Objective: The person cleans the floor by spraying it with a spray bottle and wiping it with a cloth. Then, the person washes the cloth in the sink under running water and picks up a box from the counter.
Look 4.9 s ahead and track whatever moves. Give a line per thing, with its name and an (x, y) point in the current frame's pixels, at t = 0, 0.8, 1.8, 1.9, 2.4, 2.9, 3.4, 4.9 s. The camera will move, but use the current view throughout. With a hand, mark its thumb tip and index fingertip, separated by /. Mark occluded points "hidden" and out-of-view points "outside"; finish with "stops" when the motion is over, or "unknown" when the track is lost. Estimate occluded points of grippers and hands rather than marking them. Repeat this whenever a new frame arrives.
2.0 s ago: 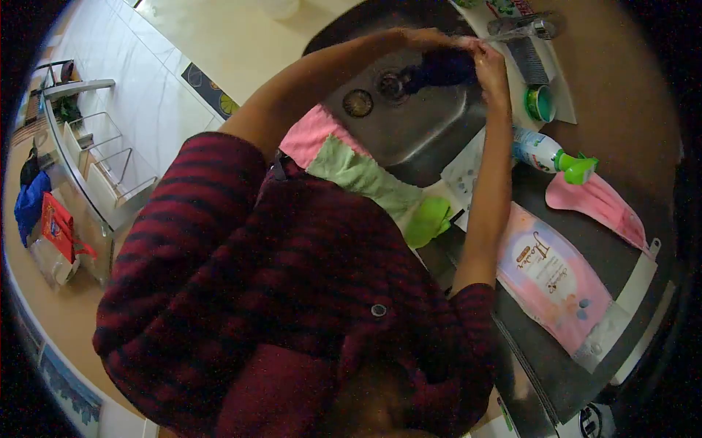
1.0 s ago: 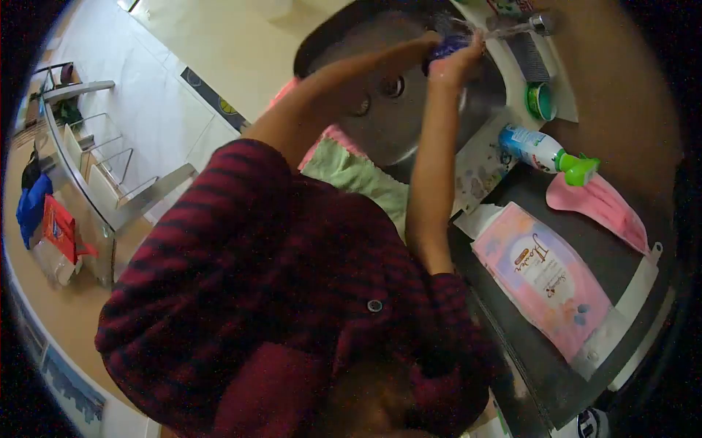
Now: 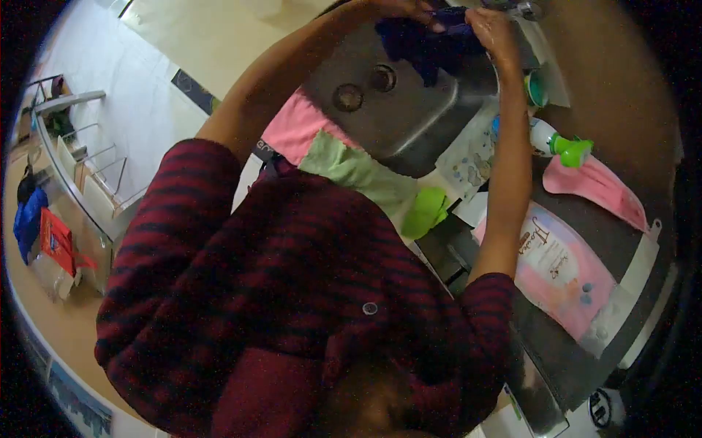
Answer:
dark blue cloth: (428, 42) (425, 44) (462, 52) (445, 47) (455, 28) (453, 57) (432, 47) (432, 58)
left hand: (436, 18)/(427, 18) (468, 31)/(458, 21) (460, 27)/(461, 20) (476, 34)/(478, 27) (462, 45)/(465, 5) (460, 57)/(474, 48) (423, 51)/(416, 43) (441, 32)/(438, 37)
right hand: (468, 13)/(475, 22) (455, 31)/(453, 21) (499, 51)/(507, 40) (474, 39)/(484, 25) outside/(462, 5) (477, 59)/(449, 54) (444, 29)/(437, 26) (488, 39)/(460, 58)

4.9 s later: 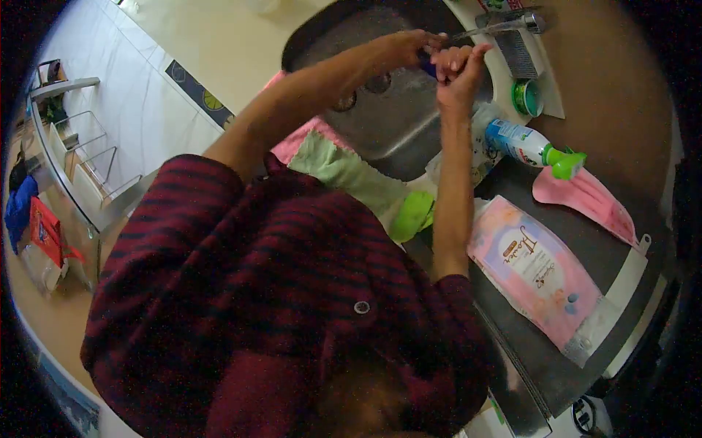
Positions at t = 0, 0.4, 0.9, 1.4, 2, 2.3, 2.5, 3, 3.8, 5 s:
dark blue cloth: (429, 62) (423, 90) (387, 64) (335, 32) (219, 17) (158, 32) (144, 50) (187, 39) (210, 39) outside
clear spray bottle: (261, 4) (261, 4) (261, 4) (261, 4) outside outside (177, 7) outside outside outside
round metal sink strainer: (343, 101) (343, 101) (343, 101) (343, 101) (343, 101) (338, 96) (356, 90) (374, 78) stops
left hand: (440, 37)/(436, 42) (464, 92)/(458, 88) (417, 92)/(404, 91) (396, 12)/(376, 9) outside outside outside outside outside outside
right hand: (489, 47)/(458, 64) (383, 96)/(394, 107) (347, 103)/(356, 107) (411, 38)/(409, 49) (380, 79)/(384, 67) (335, 93)/(341, 76) (367, 81)/(374, 76) (422, 44)/(420, 43) (467, 72)/(451, 52) outside

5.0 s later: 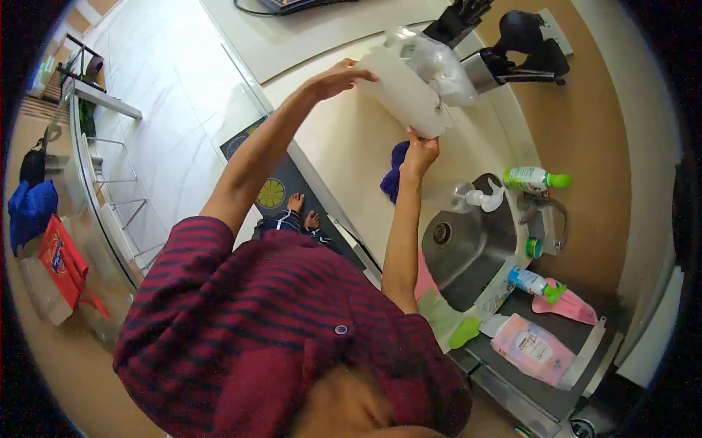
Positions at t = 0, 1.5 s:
white cardboard box with plastic wrapping: (415, 83) (105, 49)
left hand: (369, 79)/(370, 75) (85, 92)/(92, 85)
right hand: (408, 127)/(422, 119) (431, 58)/(430, 63)

